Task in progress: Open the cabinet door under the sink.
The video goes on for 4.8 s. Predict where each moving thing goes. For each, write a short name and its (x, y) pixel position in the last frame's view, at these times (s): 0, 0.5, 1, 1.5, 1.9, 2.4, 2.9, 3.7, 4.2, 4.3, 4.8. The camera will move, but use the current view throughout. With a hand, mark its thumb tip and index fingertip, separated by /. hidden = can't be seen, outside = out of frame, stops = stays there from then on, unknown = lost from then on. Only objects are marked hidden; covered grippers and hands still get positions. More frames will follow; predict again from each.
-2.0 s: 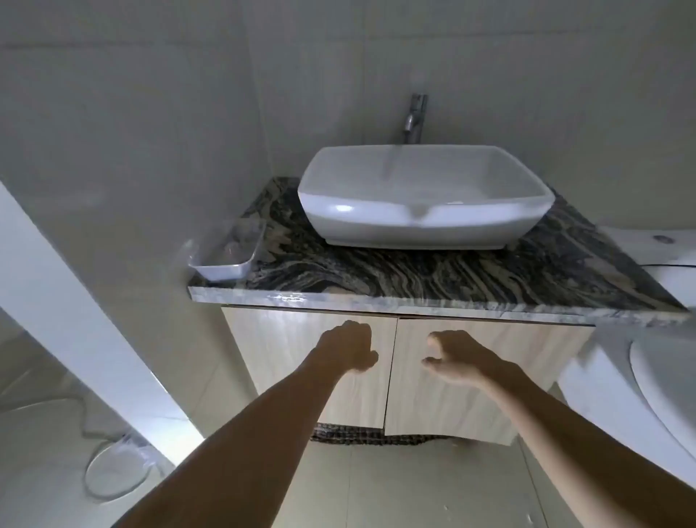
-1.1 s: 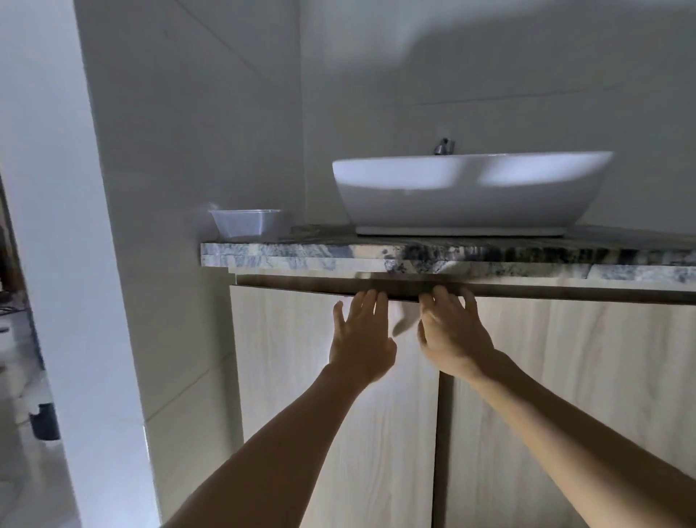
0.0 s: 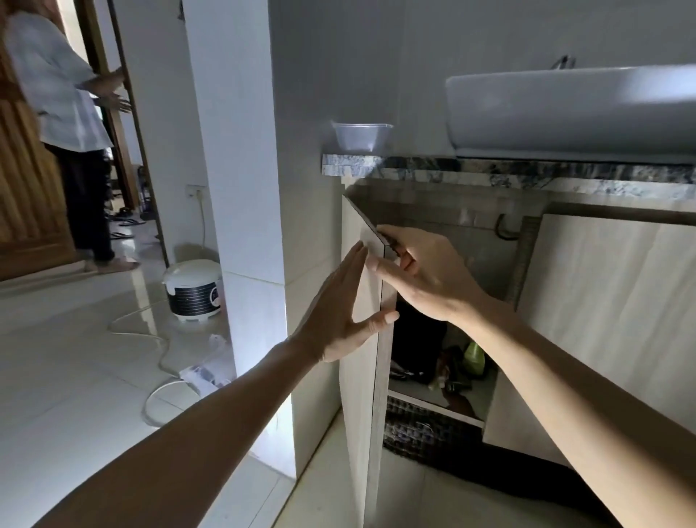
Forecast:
left wooden cabinet door: (361, 365) (306, 349) (292, 338) (312, 287) stops
right wooden cabinet door: (604, 343) (604, 343) (604, 343) (604, 343) (604, 343) (579, 295) (620, 352) outside outside outside outside
left hand: (398, 306)/(372, 235) (251, 296)/(245, 320) (250, 273)/(206, 237) (502, 292)/(482, 264) (553, 272)/(542, 262) (554, 288)/(551, 292) (580, 332)/(561, 336) outside outside outside (657, 421)/(644, 401)
right hand: (362, 253)/(371, 250) (239, 251)/(244, 230) (270, 243)/(261, 210) (565, 289)/(577, 252) (560, 254)/(579, 228) (547, 234)/(576, 215) (569, 248)/(612, 234) outside outside outside outside

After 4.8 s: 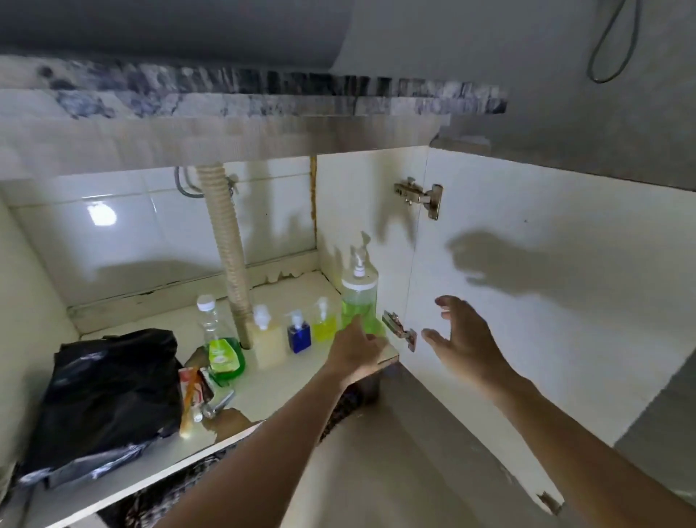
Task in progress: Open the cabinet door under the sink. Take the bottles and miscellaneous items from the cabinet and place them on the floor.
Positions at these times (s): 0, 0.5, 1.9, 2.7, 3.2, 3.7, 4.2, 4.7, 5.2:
large green pump bottle: (359, 300) (358, 299) (408, 405) (422, 491) (427, 483) stops
purple and yellow sponge: (361, 350) (361, 350) (361, 350) (361, 350) (361, 350) (353, 348) (354, 346) (379, 362) (364, 472)
small yellow pump bottle: (323, 326) (323, 326) (323, 326) (323, 326) (323, 326) (323, 326) (325, 327) (342, 347) (311, 514)
left hand: (386, 338)/(371, 322) (340, 297)/(342, 287) (378, 418)/(394, 381) (401, 507)/(405, 462) (326, 377)/(319, 352) (322, 306)/(316, 289) (323, 308)/(324, 298) (340, 328)/(340, 318) (308, 490)/(312, 470)
right hand: (426, 331)/(436, 300) (362, 292)/(376, 280) (409, 414)/(415, 378) (432, 500)/(434, 465) (391, 368)/(394, 369) (344, 337)/(357, 329) (346, 356)/(359, 336) (365, 369)/(376, 369) (361, 485)/(370, 493)

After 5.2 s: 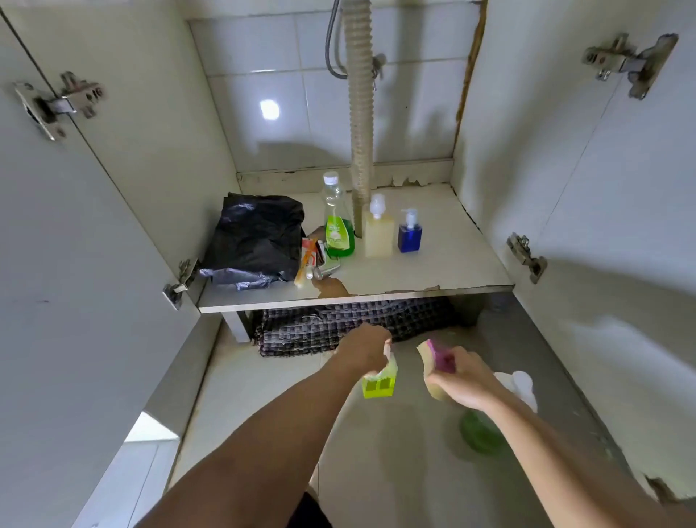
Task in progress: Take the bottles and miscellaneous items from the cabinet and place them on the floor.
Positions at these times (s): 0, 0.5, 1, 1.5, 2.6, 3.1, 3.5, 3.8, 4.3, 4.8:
purple and yellow sponge: (437, 365) (416, 417) (425, 434) stops
small yellow pump bottle: (380, 378) (369, 399) (362, 404) stops
small blue pump bottle: (409, 236) (409, 236) (409, 236) (409, 236) (417, 363) (393, 446) (386, 446) (392, 449) stops
cream square pump bottle: (377, 232) (377, 232) (377, 232) (385, 235) (353, 343) (316, 435) (323, 416) (317, 424) stops
left hand: (382, 356)/(389, 345) (369, 383)/(372, 370) (380, 366)/(376, 344) (391, 221)/(375, 197) (361, 344)/(342, 298) (325, 439)/(311, 396) (328, 437)/(318, 397) (300, 436)/(312, 393) (307, 247)/(308, 247) (328, 250)/(331, 246)
right hand: (431, 372)/(437, 382) (406, 426)/(426, 408) (408, 382)/(416, 380) (410, 226)/(431, 203) (404, 357)/(415, 342) (380, 445)/(397, 424) (377, 449)/(388, 429) (373, 425)/(383, 394) (326, 234)/(351, 206) (329, 228)/(351, 212)

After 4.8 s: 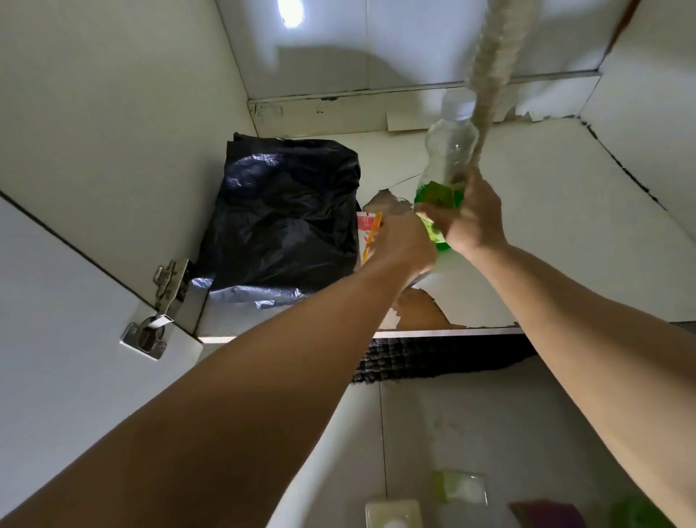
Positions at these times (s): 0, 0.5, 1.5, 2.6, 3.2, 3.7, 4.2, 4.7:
green dish soap bottle: (445, 180) (560, 242) (555, 433) (564, 424) stops
chrome sprayer head: (419, 257) (436, 237) (438, 422) (422, 452) stops
orange toothbrush: (372, 235) (372, 235) (372, 235) (386, 254) (500, 448) (445, 401) (425, 403) (425, 403)
red and white toothpaste tube: (367, 231) (367, 231) (367, 231) (391, 252) (570, 514) (488, 436) (486, 455) (486, 455)
left hand: (411, 243)/(412, 233) (472, 281)/(442, 238) (431, 455)/(425, 415) (380, 286)/(374, 273) (506, 507)/outside (420, 434)/(419, 425) (389, 411)/(396, 395) (255, 228)/(222, 218)
right hand: (414, 204)/(450, 174) (525, 256)/(565, 238) (533, 463)/(562, 422) (399, 275)/(402, 284) outside (509, 481)/(510, 468) (482, 420)/(484, 445) (343, 248)/(366, 272)

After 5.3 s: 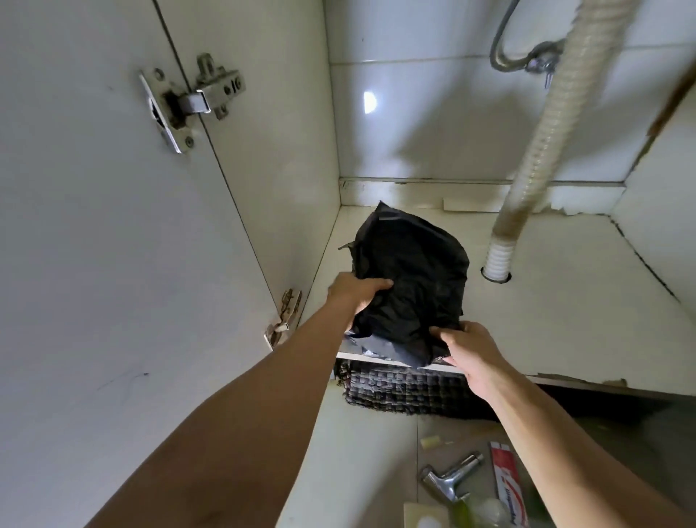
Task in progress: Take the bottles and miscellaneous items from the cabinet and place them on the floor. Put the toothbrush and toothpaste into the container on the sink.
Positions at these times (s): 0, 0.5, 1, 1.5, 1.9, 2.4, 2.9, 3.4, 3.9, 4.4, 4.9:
chrome sprayer head: (450, 477) (450, 477) (450, 477) (450, 477) (450, 477) (450, 477) (450, 477) (458, 481) (454, 470) (450, 458) (495, 457)
orange toothbrush: (446, 440) (446, 440) (446, 440) (446, 440) (446, 440) (446, 440) (446, 440) (481, 438) (482, 439) (480, 425) (516, 398)
red and white toothpaste tube: (508, 482) (508, 482) (508, 482) (508, 482) (508, 482) (508, 482) (508, 482) (499, 488) (514, 480) (520, 467) (588, 479)
black plastic bag: (405, 283) (400, 394) (321, 443) (305, 486) (305, 500) (303, 472) stops
left hand: (400, 283)/(375, 286) (427, 445)/(410, 406) (350, 514)/(347, 465) outside/(308, 510) (264, 527)/(267, 503) (437, 490)/(428, 458) (443, 476)/(432, 449) (456, 474)/(457, 452) (452, 458)/(459, 448) (450, 436)/(455, 436) (490, 434)/(492, 441)
right hand: (430, 333)/(430, 331) (446, 491)/(430, 468) (346, 447)/(353, 453) (338, 461)/(345, 444) (305, 493)/(323, 469) (521, 496)/(515, 487) (523, 484)/(518, 492) (509, 494)/(504, 479) (524, 483)/(522, 481) (522, 467)/(529, 471) (612, 494)/(599, 481)

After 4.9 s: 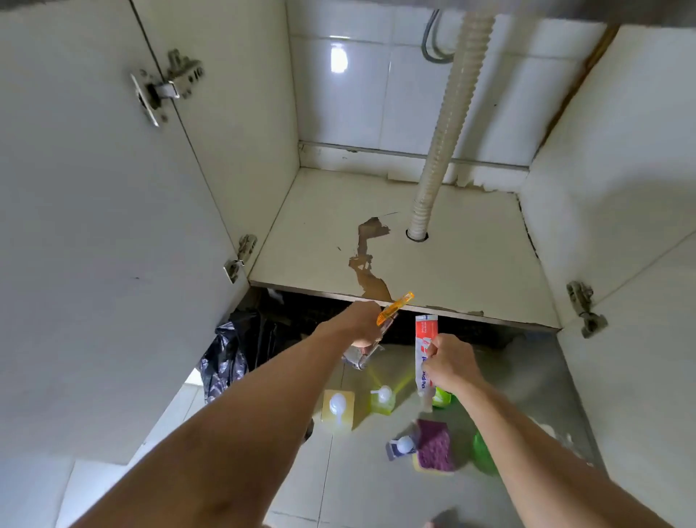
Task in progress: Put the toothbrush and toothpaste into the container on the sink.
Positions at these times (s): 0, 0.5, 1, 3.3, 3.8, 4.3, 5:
chrome sprayer head: (371, 344) (228, 249) hidden outside outside outside hidden
orange toothbrush: (391, 311) (257, 136) hidden outside outside hidden hidden
red and white toothpaste tube: (425, 357) (388, 185) hidden outside outside outside hidden
left hand: (371, 332)/(372, 335) (272, 235)/(270, 224) unknown
right hand: (433, 363)/(430, 358) (406, 206)/(387, 203) unknown

